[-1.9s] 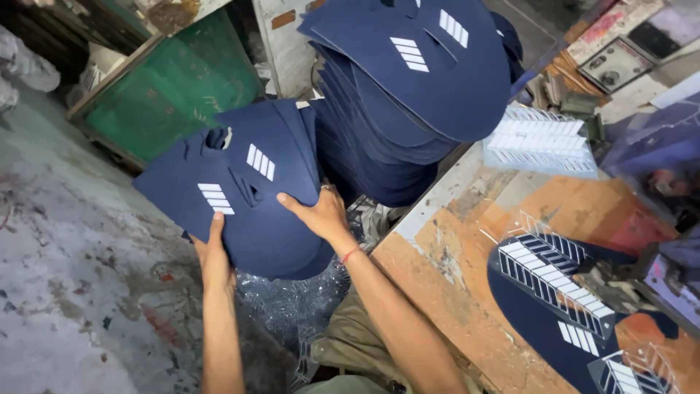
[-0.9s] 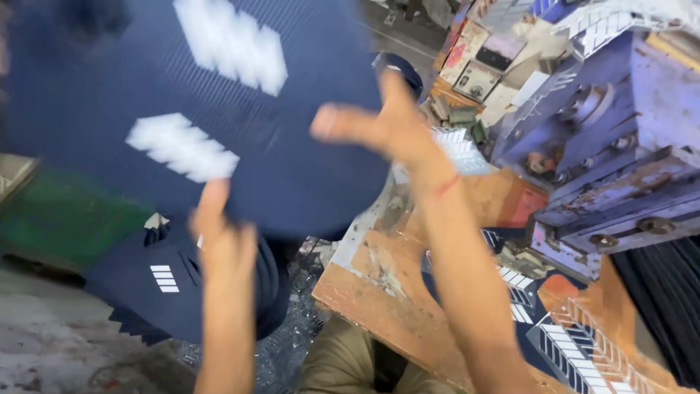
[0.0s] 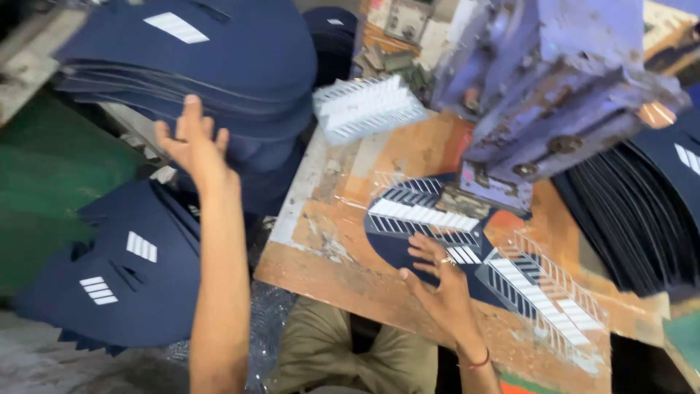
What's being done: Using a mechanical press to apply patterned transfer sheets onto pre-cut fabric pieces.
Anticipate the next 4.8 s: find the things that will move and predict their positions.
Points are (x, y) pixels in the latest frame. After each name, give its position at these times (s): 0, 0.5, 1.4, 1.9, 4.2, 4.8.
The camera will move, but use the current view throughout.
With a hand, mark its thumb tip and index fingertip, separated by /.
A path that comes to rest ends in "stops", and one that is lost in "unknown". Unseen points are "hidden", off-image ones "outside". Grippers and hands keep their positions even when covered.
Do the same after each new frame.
bundle of navy fabric pieces: (191, 49) (202, 44) (217, 75) (248, 73) (266, 79) (266, 79)
left hand: (193, 103)/(159, 120) (170, 11)/outside (127, 53)/(100, 32) (161, 82)/(141, 88) unknown
right hand: (402, 271)/(416, 234) (422, 297)/(435, 280) (292, 106)/(296, 106) (331, 81)/(330, 86) (327, 242)/(343, 217) (472, 329)/(477, 325)

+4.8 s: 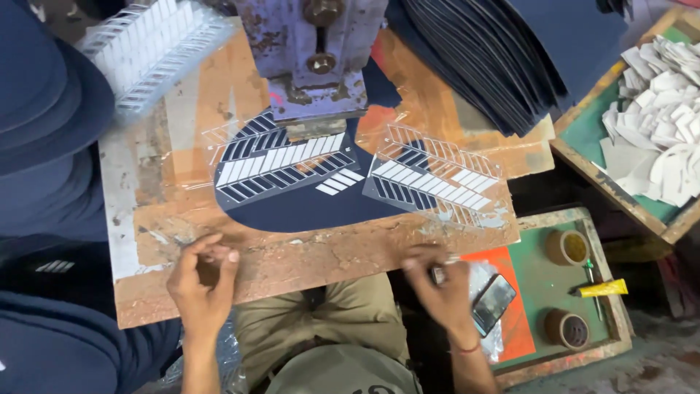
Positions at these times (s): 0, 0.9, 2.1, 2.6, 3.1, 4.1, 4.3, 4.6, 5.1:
navy fabric shoe upper: (317, 175) (317, 175) (335, 173) (278, 219) (193, 256) stops
clear transfer sheet with white stripes: (282, 159) (282, 159) (311, 153) (247, 223) (151, 278) stops
clear transfer sheet with white stripes: (435, 181) (435, 181) (470, 207) (490, 204) (490, 204) (490, 204) (497, 209) (475, 245) (301, 161)
navy fabric shoe upper: hidden hidden hidden hidden (361, 182) (360, 158) (361, 159) (340, 171) (340, 171)
left hand: (234, 252)/(218, 237) (308, 337)/(309, 298) (320, 143)/(282, 96) (241, 214)/(201, 183) (244, 174)/(266, 158) (337, 155)/(302, 108) (328, 188)/(305, 145) (325, 208)/(308, 164) (331, 215)/(318, 174)
right hand: (409, 264)/(413, 257) (321, 352)/(305, 326) (461, 207)/(465, 203) (549, 29)/outside (430, 259)/(409, 229) (435, 185)/(451, 175) (548, 219)/(549, 225) (537, 240)/(538, 233) (365, 153)/(369, 133)

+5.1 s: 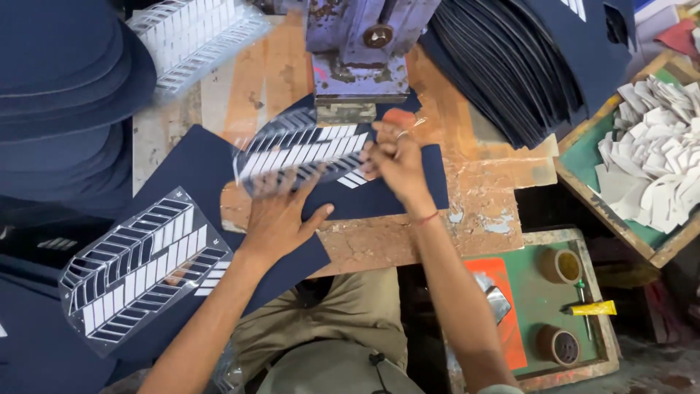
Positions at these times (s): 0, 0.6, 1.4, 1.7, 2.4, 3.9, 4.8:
navy fabric shoe upper: (180, 246) (180, 246) (180, 246) (156, 281) (299, 238) (24, 333) (24, 333)
clear transfer sheet with white stripes: (144, 271) (144, 271) (144, 271) (118, 303) (257, 261) (490, 184) (501, 188)
clear transfer sheet with white stripes: (301, 153) (298, 144) (298, 141) (298, 141) (298, 141) (316, 138) (133, 262)
navy fabric shoe upper: (339, 170) (339, 170) (339, 170) (339, 170) (339, 170) (346, 162) (178, 240)
left hand: (329, 209)/(317, 167) (319, 196)/(296, 150) (268, 215)/(243, 161) (121, 278)/(84, 260) (275, 179)/(267, 193) (336, 128)/(296, 73) (233, 180)/(232, 142)
right hand: (364, 149)/(368, 130) (363, 138)/(370, 124) (376, 167)/(382, 151) (399, 220)/(401, 219) (297, 256)/(292, 245) (501, 201)/(505, 200) (580, 172)/(568, 146)

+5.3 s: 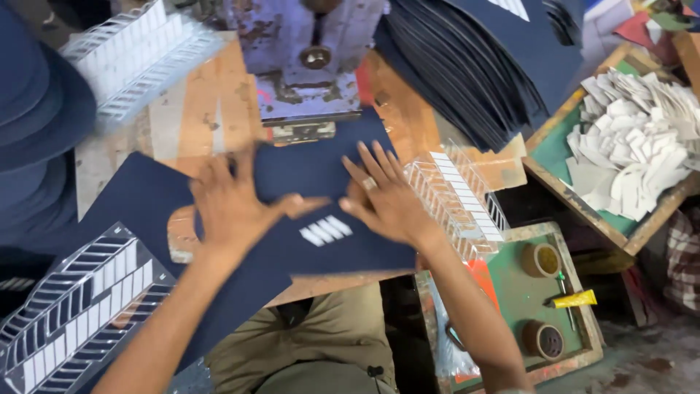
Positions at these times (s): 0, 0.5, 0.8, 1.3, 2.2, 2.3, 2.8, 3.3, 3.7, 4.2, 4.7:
clear transfer sheet with white stripes: (457, 202) (457, 202) (466, 211) (335, 202) (329, 142) (331, 140) (329, 142) (324, 153) stops
clear transfer sheet with white stripes: (79, 312) (79, 312) (79, 312) (79, 312) (79, 312) (79, 312) (79, 312) (79, 312) (79, 312) (79, 312) outside
navy fabric shoe upper: (137, 279) (137, 279) (137, 279) (137, 279) (137, 279) (137, 279) (137, 279) (137, 279) (137, 279) (137, 279) (153, 354)
navy fabric shoe upper: (312, 202) (300, 180) (300, 182) (293, 189) stops
left hand: (296, 198)/(246, 143) (297, 164)/(249, 118) (291, 199)/(264, 155) (285, 205)/(265, 160) (284, 208)/(270, 167) (283, 207)/(271, 166) (284, 209)/(271, 168) (281, 207)/(257, 163) (280, 210)/(257, 167) (228, 230)/(207, 178) (113, 368)/(102, 307)
right hand: (343, 201)/(348, 157) (346, 184)/(357, 142) (493, 242)/(507, 241) (395, 196)/(407, 189) (376, 119)/(377, 103) (377, 120)/(378, 103) (377, 124)/(378, 109) (401, 295)/(410, 289) (397, 282)/(404, 283) (399, 295)/(410, 286) (348, 310)/(346, 285)

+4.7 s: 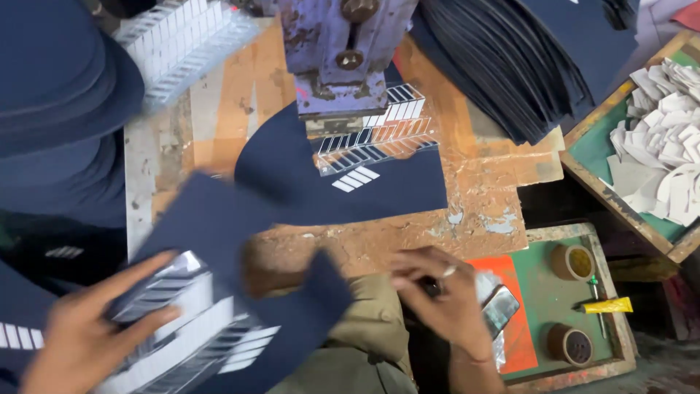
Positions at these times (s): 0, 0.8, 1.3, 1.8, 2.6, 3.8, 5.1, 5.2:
clear transfer sheet with white stripes: (372, 129) (372, 129) (372, 129) (372, 129) (244, 182) (171, 228) stops
clear transfer sheet with white stripes: (180, 334) (275, 289) (461, 188) (488, 189) (502, 192) (502, 192) (431, 236) (357, 201)
navy fabric shoe upper: (213, 301) (291, 243) (191, 280) (45, 333) stops
navy fabric shoe upper: (341, 164) (341, 164) (341, 164) (341, 164) (241, 218) (175, 254) stops
navy fabric shoe upper: hidden hidden hidden hidden hidden (354, 183) (345, 152) (346, 153)
left hand: (182, 308)/(175, 254) (290, 214)/(284, 193) unknown
right hand: (393, 279)/(392, 255) (359, 303)/(357, 299) (445, 193)/(463, 173) (466, 206)/(472, 209) (567, 92)/(630, 57) (386, 182)/(395, 137) (480, 206)/(482, 186) (420, 160)/(426, 146)

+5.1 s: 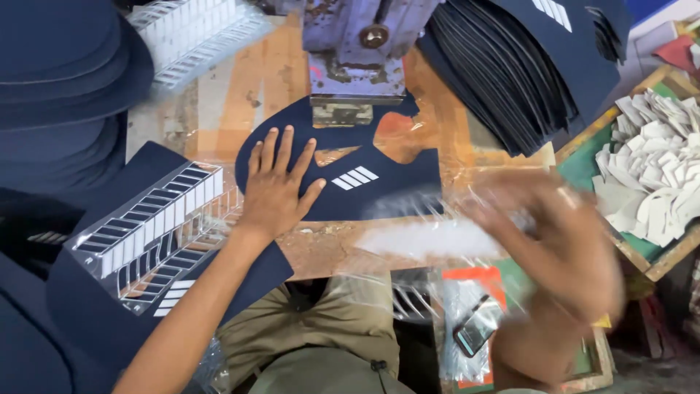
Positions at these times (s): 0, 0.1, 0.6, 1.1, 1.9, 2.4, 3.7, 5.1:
clear transfer sheet with white stripes: (159, 232) (159, 232) (159, 232) (159, 232) (159, 232) (159, 232) outside (480, 210)
clear transfer sheet with white stripes: (421, 246) (348, 210) (374, 142) (376, 126) (373, 130) (377, 127) (377, 136) (373, 128)
navy fabric shoe upper: (159, 263) (159, 263) (159, 263) (159, 263) (159, 263) (159, 263) (295, 243) hidden
left hand: (320, 183)/(310, 141) (319, 183)/(309, 142) (323, 182)/(305, 139) (323, 184)/(311, 148) (323, 185)/(311, 148) (322, 185)/(312, 146) (272, 177)/(268, 192) (335, 140)/(294, 77)
right hand: (471, 219)/(473, 200) (412, 172)/(417, 159) (404, 138)/(424, 91) (410, 113)/(417, 91) (409, 113)/(415, 91) (412, 114)/(420, 89) (332, 379)/(330, 374) (523, 206)/(535, 213)

